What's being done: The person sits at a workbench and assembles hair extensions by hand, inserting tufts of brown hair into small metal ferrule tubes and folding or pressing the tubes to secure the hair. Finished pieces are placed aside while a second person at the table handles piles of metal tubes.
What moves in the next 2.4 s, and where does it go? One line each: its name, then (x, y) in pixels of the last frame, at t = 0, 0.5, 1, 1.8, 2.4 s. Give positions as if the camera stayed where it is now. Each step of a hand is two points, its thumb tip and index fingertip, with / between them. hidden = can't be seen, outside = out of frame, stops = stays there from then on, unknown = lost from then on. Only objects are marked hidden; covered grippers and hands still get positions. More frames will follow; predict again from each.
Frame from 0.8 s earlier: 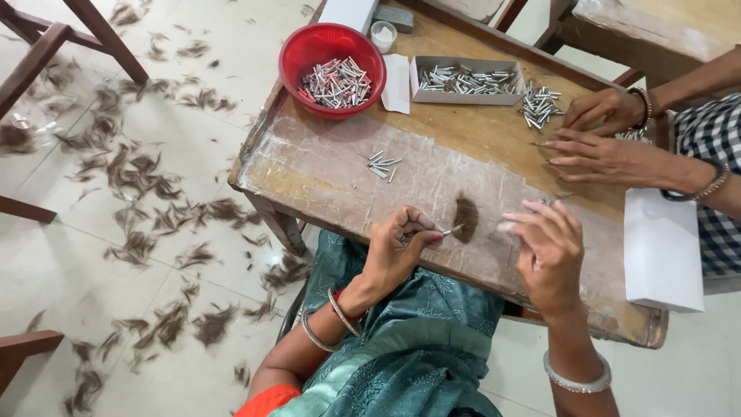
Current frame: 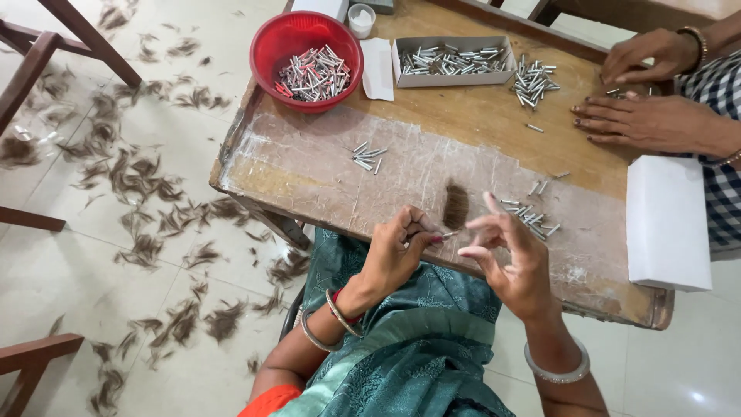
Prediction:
small metal ferrule tube: (449, 234) (452, 251) hidden hidden hidden
left hand: (432, 234)/(428, 228) (440, 245)/(438, 238) (426, 215)/(442, 186) (383, 219)/(400, 187) (436, 246)/(441, 227)
right hand: (463, 248)/(480, 202) (462, 262)/(458, 245) (499, 240)/(489, 201) (444, 244)/(450, 238) (443, 242)/(448, 236)

